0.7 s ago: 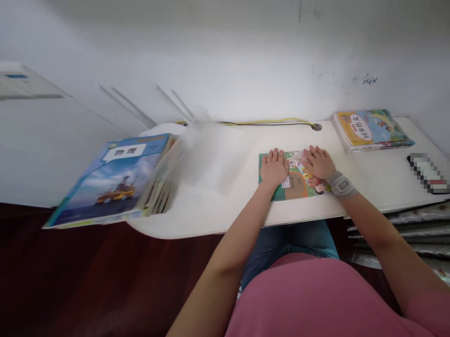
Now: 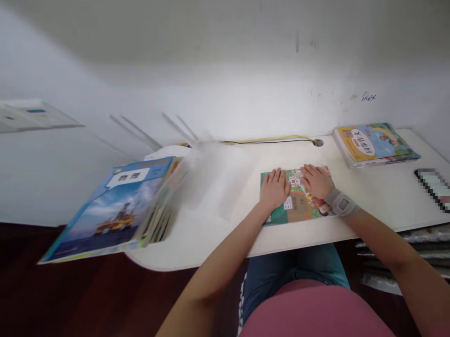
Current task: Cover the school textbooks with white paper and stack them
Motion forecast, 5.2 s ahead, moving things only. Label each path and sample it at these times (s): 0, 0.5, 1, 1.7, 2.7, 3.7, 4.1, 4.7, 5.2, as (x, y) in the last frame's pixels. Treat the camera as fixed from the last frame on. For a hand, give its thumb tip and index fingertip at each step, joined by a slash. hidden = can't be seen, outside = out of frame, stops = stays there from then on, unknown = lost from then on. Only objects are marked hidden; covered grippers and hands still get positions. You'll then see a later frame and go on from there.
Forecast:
left hand: (289, 183)/(283, 172) (267, 179)/(262, 173) (271, 174)/(270, 168) (267, 172)/(266, 174) (303, 167)/(300, 170) (275, 164)/(269, 165) (308, 173)/(301, 165) (288, 176)/(276, 166) (287, 175)/(277, 167)
right hand: (304, 180)/(301, 170) (312, 172)/(312, 171) (312, 171)/(311, 168) (321, 164)/(325, 169) (304, 166)/(304, 168) (300, 165)/(314, 168) (300, 165)/(313, 166) (312, 158)/(320, 160) (315, 178)/(316, 165)

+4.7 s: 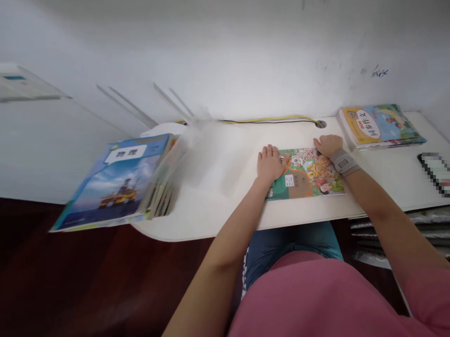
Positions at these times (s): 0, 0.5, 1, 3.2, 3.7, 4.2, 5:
green illustrated textbook in clear cover: (303, 173) (302, 174) (299, 177) (377, 123) stops
left hand: (288, 157)/(276, 147) (287, 156)/(278, 148) (281, 147)/(273, 153) (356, 123)/(350, 113) (263, 179)/(260, 172) (268, 194)/(268, 188) (234, 178)/(232, 178)
right hand: (314, 140)/(322, 143) (316, 161)/(318, 147) (313, 163)/(317, 149) (351, 156)/(344, 154) (427, 185)/(435, 181) (325, 173)/(322, 162) (300, 164)/(300, 153)

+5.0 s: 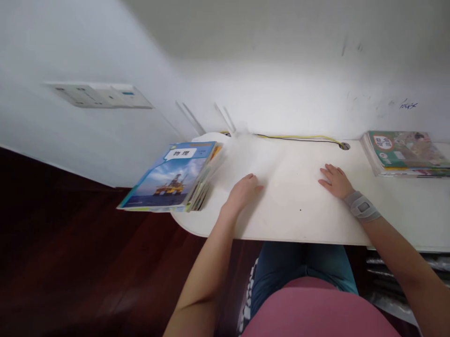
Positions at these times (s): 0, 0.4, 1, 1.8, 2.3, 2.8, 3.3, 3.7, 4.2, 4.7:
blue physics textbook: (172, 176) (172, 176) (172, 176) (172, 176) (166, 179) (157, 174) (242, 181) (299, 186) (311, 198) (287, 192)
translucent white book cover sheet: (250, 164) (264, 169) (310, 190) (304, 197) stops
left hand: (260, 186)/(258, 186) (287, 168)/(288, 171) (260, 200)/(260, 201) (209, 184)/(212, 177) (202, 196)/(182, 185) (151, 192)/(153, 190) unknown
right hand: (320, 180)/(321, 170) (293, 203)/(305, 178) (374, 217)/(362, 204) (348, 227)/(347, 215) (328, 227)/(326, 212) (327, 227)/(325, 214) (326, 221)/(322, 211) (341, 213)/(336, 203) (334, 215)/(331, 205) (333, 216)/(329, 207)

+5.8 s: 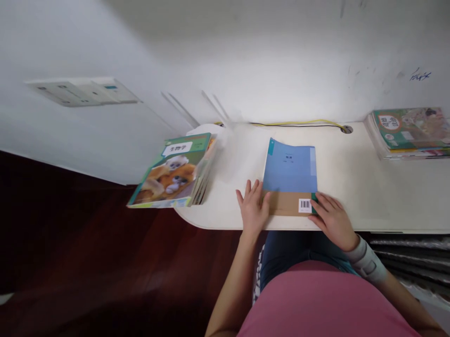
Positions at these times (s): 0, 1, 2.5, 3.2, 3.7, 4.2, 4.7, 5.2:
blue physics textbook: (290, 179) (306, 180) (307, 181) (306, 176) (308, 177) stops
translucent white book cover sheet: (322, 178) (322, 178) (322, 178) (358, 179) (361, 179) stops
left hand: (268, 195)/(264, 182) (357, 213)/(351, 192) (353, 203)/(351, 190) (346, 187)/(341, 161) (351, 184)/(344, 161) (357, 203)/(350, 177) (359, 198)/(350, 173) (358, 200)/(352, 173)
right hand: (309, 216)/(308, 202) (359, 202)/(358, 191) (365, 202)/(357, 190) (356, 202)/(353, 190) (359, 201)/(355, 190) (363, 200)/(357, 189) (366, 200)/(360, 185) (370, 200)/(364, 183)

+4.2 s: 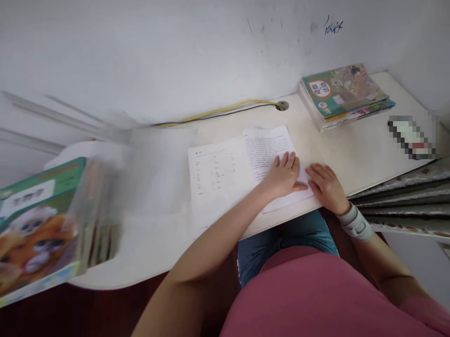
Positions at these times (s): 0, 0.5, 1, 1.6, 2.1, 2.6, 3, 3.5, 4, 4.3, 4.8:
translucent white book cover sheet: (302, 161) (303, 156) (305, 157) (309, 158) (308, 160) (310, 160) (311, 161) (312, 161) (313, 162) stops
left hand: (307, 185)/(298, 160) (308, 180)/(296, 155) (308, 182)/(299, 155) (310, 184)/(299, 156) (300, 193)/(293, 163) (309, 194)/(303, 165) (300, 179)/(304, 167) (295, 149)/(292, 134) (296, 199)/(294, 167) unknown
right hand: (311, 181)/(305, 171) (314, 181)/(306, 167) (317, 179)/(308, 164) (319, 182)/(323, 165) (313, 187)/(320, 169) (315, 186)/(316, 168) (309, 195)/(306, 180) (308, 196)/(303, 185) (315, 186)/(316, 169) (316, 187)/(320, 164) (315, 189)/(319, 165)

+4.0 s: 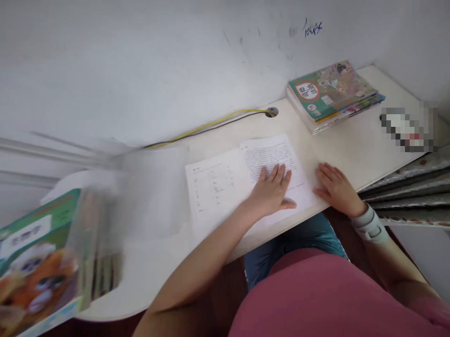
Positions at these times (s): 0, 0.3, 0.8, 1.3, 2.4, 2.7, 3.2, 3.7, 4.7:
blue physics textbook: (247, 189) (248, 189) (249, 189) (251, 189) (253, 187) (258, 186) (254, 196) (254, 197) (259, 193)
right hand: (313, 190)/(313, 172) (315, 191)/(316, 167) (314, 192)/(316, 167) (314, 192)/(316, 167) (315, 191)/(315, 169) (318, 190)/(316, 170) (309, 194)/(302, 179) (289, 206)/(289, 185) (280, 204)/(283, 181)

